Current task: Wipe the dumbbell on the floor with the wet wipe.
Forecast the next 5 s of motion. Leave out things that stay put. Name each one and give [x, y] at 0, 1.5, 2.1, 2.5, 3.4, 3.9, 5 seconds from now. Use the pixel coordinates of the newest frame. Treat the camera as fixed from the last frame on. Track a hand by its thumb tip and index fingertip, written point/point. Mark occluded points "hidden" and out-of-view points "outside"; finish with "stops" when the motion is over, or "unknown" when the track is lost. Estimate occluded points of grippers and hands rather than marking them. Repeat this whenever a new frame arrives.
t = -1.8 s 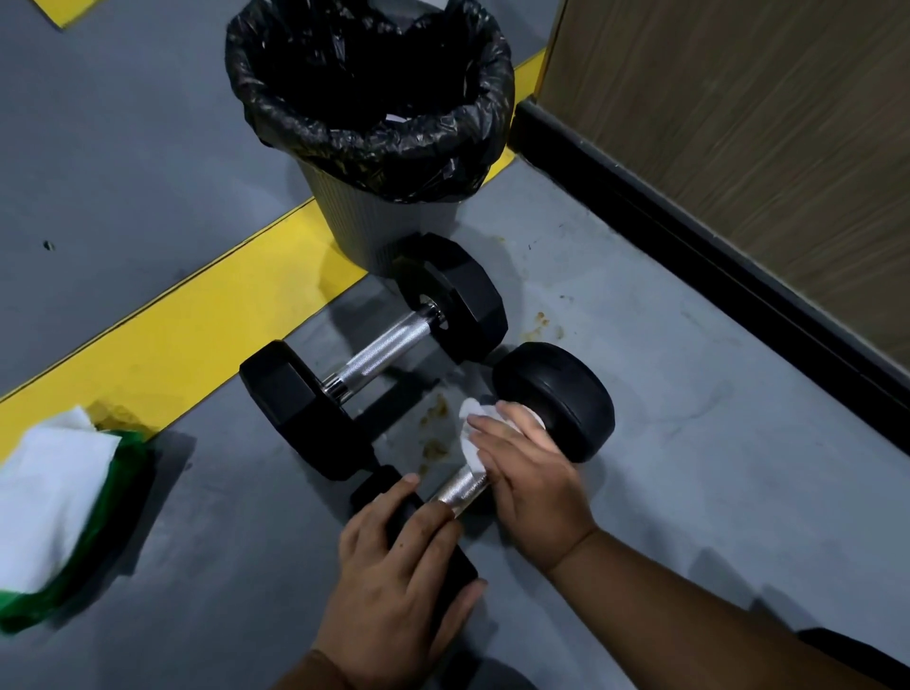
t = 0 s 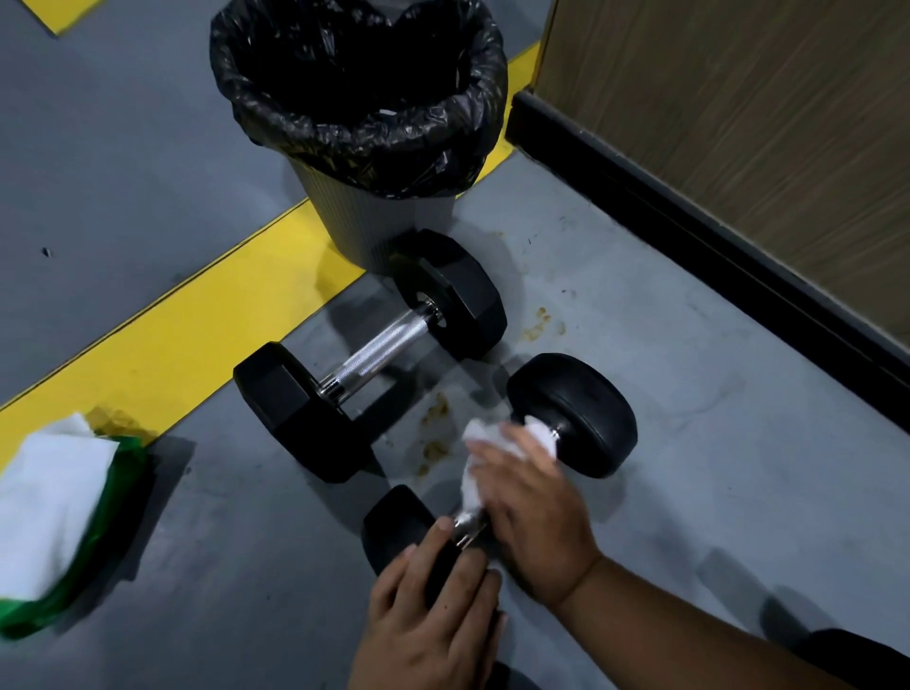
round black dumbbell with chrome handle: hidden hidden hidden [510, 496] [521, 505] [528, 517] [534, 518]
white wet wipe: hidden hidden hidden [512, 451] [513, 461] [517, 476] [497, 508]

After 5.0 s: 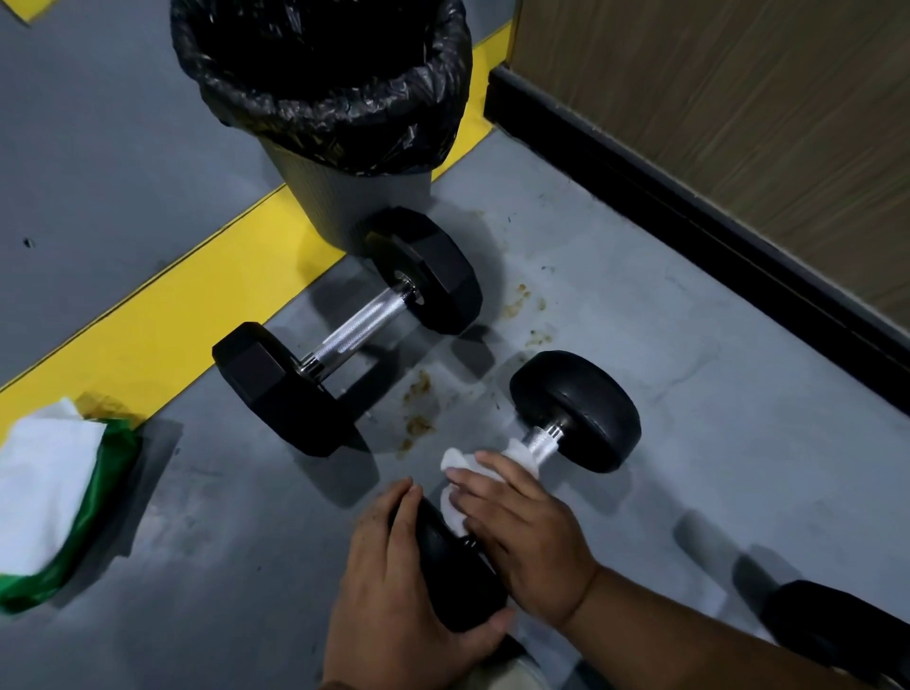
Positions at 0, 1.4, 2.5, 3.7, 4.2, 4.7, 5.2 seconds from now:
round black dumbbell with chrome handle: [509, 484] [516, 487] [511, 490] [526, 503] stops
white wet wipe: [475, 477] [478, 486] [505, 452] [492, 499] [501, 482] [513, 463] [512, 470]
left hand: [513, 609]/[418, 492] [514, 618]/[431, 498] [519, 621]/[432, 505] [523, 653]/[487, 554] [516, 652]/[482, 549] [513, 649]/[480, 551] [513, 653]/[476, 545]
right hand: [474, 506]/[455, 488] [487, 514]/[469, 488] [493, 482]/[483, 471] [491, 521]/[479, 501] [508, 498]/[494, 482] [519, 487]/[503, 474] [528, 500]/[510, 474]

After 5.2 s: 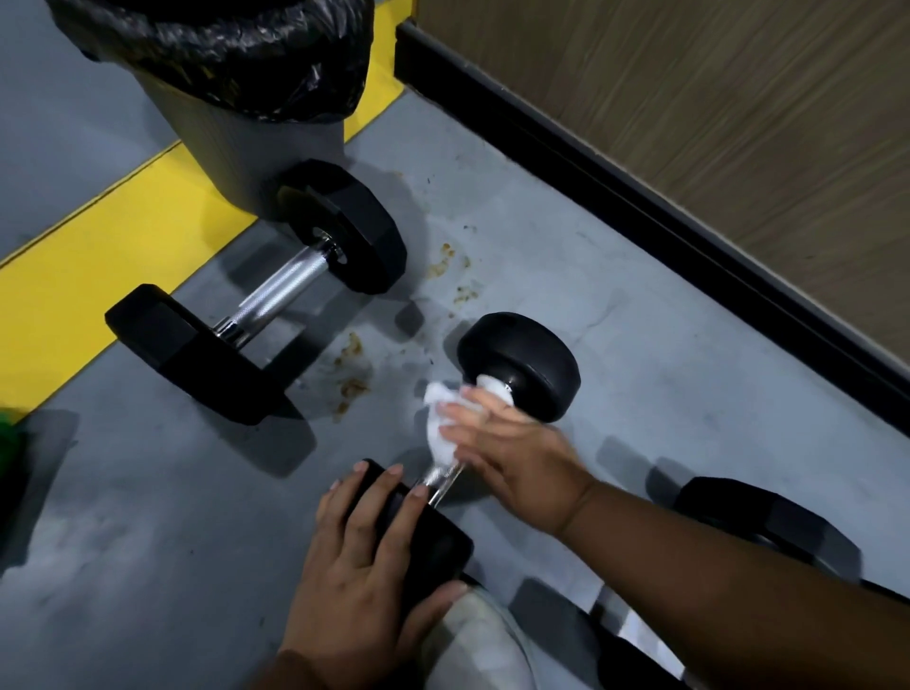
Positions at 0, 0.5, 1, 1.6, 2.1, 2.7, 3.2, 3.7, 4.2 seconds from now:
round black dumbbell with chrome handle: [462, 444] [464, 449] [462, 451] [462, 460] [477, 457] stops
white wet wipe: [448, 415] [459, 405] [431, 441] [429, 458] [449, 455] [472, 429] [477, 432] [463, 449] [460, 456]
left hand: [461, 577]/[418, 485] [444, 576]/[419, 480] [436, 583]/[420, 473] [433, 596]/[422, 489] [447, 601]/[439, 503] [447, 598]/[437, 503] [452, 604]/[441, 509] [453, 612]/[443, 516] [453, 612]/[447, 517]
right hand: [465, 441]/[447, 421] [471, 429]/[453, 410] [438, 484]/[413, 458] [483, 501]/[419, 473] [534, 514]/[439, 468] [547, 489]/[458, 424] [537, 510]/[450, 449] [529, 525]/[442, 464] [512, 533]/[431, 479]

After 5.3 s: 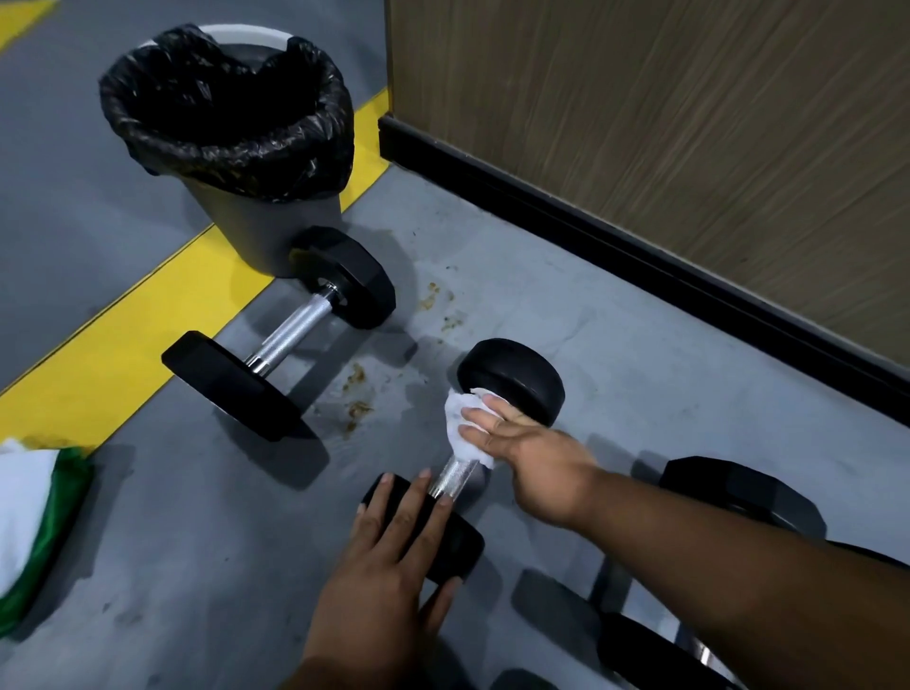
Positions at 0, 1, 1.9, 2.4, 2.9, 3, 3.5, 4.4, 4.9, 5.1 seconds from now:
round black dumbbell with chrome handle: [468, 452] [474, 459] [478, 459] [477, 460] [476, 458] [478, 463] [478, 462] [485, 466] [491, 470] [493, 471]
white wet wipe: [469, 424] [451, 461] [451, 461] [469, 441] [474, 430] [467, 446] [451, 465] [457, 476] [477, 457] [484, 452]
left hand: [453, 578]/[444, 498] [457, 588]/[454, 514] [460, 587]/[463, 530] [461, 586]/[466, 532] [461, 589]/[467, 535] [462, 593]/[470, 541] [463, 593]/[471, 542] [467, 607]/[491, 557] [470, 622]/[506, 579] [475, 620]/[509, 595]
right hand: [534, 465]/[455, 420] [503, 523]/[431, 483] [525, 509]/[445, 484] [535, 478]/[457, 445] [533, 478]/[464, 438] [518, 507]/[450, 469] [511, 517]/[440, 481] [528, 504]/[455, 489] [542, 481]/[476, 455] [519, 508]/[462, 477]

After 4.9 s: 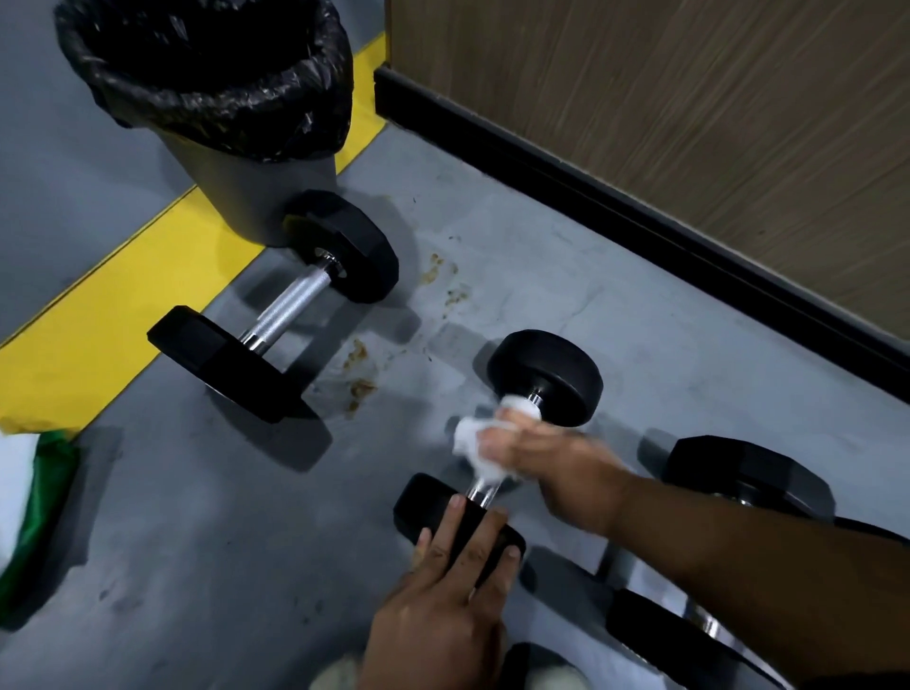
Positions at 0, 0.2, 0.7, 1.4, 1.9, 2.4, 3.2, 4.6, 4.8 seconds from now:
round black dumbbell with chrome handle: [505, 452] [507, 454] [512, 456] [520, 463] [524, 461] [530, 466] [537, 473] [542, 476] [544, 477]
white wet wipe: [486, 437] [494, 432] [479, 467] [512, 424] [511, 430] [517, 431] [505, 469] [523, 447] [506, 480]
left hand: [487, 606]/[522, 563] [493, 604]/[526, 578] [510, 603]/[536, 605] [508, 630]/[526, 644] [501, 594]/[502, 537] [509, 609]/[515, 544] [520, 620]/[529, 552] [527, 634]/[544, 565] [527, 638]/[545, 569]
right hand: [552, 460]/[486, 436] [530, 488]/[472, 458] [521, 522]/[468, 497] [566, 484]/[497, 442] [573, 478]/[506, 440] [575, 474]/[511, 432] [564, 496]/[508, 465] [574, 481]/[517, 450] [535, 527]/[494, 502]

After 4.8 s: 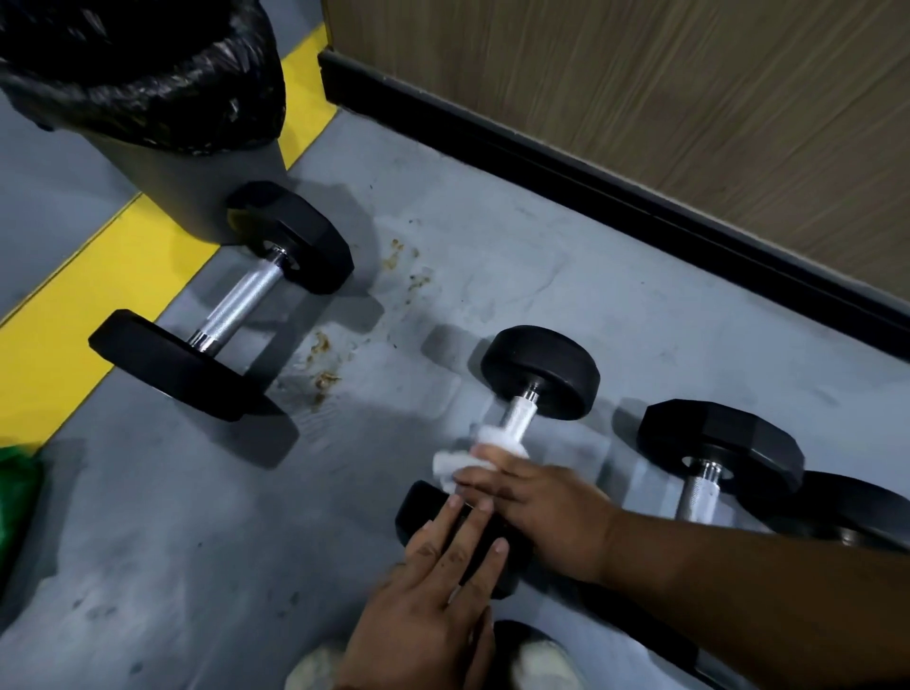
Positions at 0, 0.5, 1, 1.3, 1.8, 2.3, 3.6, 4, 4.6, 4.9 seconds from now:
round black dumbbell with chrome handle: [503, 452] [507, 455] [515, 457] [519, 460] [518, 460] [517, 459] [518, 459] [524, 463] [528, 468] [530, 471]
white wet wipe: [471, 460] [475, 467] [485, 467] [501, 441] [495, 458] [481, 472] hidden [493, 462] [502, 458] [501, 467]
left hand: [491, 612]/[505, 543] [489, 615]/[512, 554] [500, 622]/[528, 573] [513, 614]/[535, 585] [509, 615]/[534, 585] [508, 608]/[531, 574] [514, 618]/[482, 529] [518, 613]/[510, 562] [523, 606]/[538, 573] [513, 609]/[551, 586]
right hand: [503, 504]/[459, 481] [506, 521]/[462, 498] [526, 492]/[475, 479] [545, 483]/[485, 452] [543, 495]/[478, 473] [546, 503]/[475, 489] unknown

